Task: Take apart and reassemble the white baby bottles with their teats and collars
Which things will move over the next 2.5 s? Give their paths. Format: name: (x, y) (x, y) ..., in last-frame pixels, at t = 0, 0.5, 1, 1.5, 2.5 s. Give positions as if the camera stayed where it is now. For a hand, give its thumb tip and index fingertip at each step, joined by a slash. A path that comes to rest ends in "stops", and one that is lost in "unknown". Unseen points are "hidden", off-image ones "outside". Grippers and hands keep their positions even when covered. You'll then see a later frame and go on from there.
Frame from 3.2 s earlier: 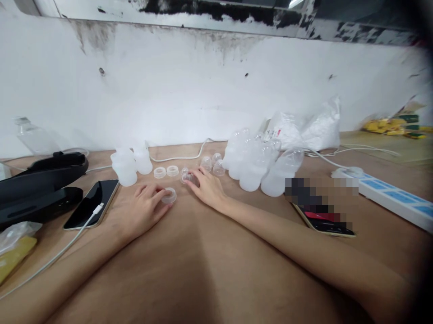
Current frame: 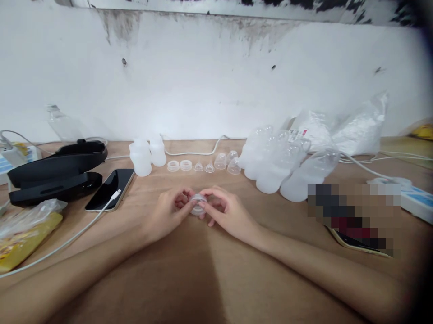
left hand: (197, 201)/(197, 200) (200, 209)/(196, 202) (199, 209)/(194, 207) (202, 203)/(199, 205) (197, 215)/(191, 209)
right hand: (200, 204)/(197, 198) (199, 208)/(198, 199) (198, 207)/(199, 205) (201, 201)/(197, 202) (202, 215)/(195, 204)

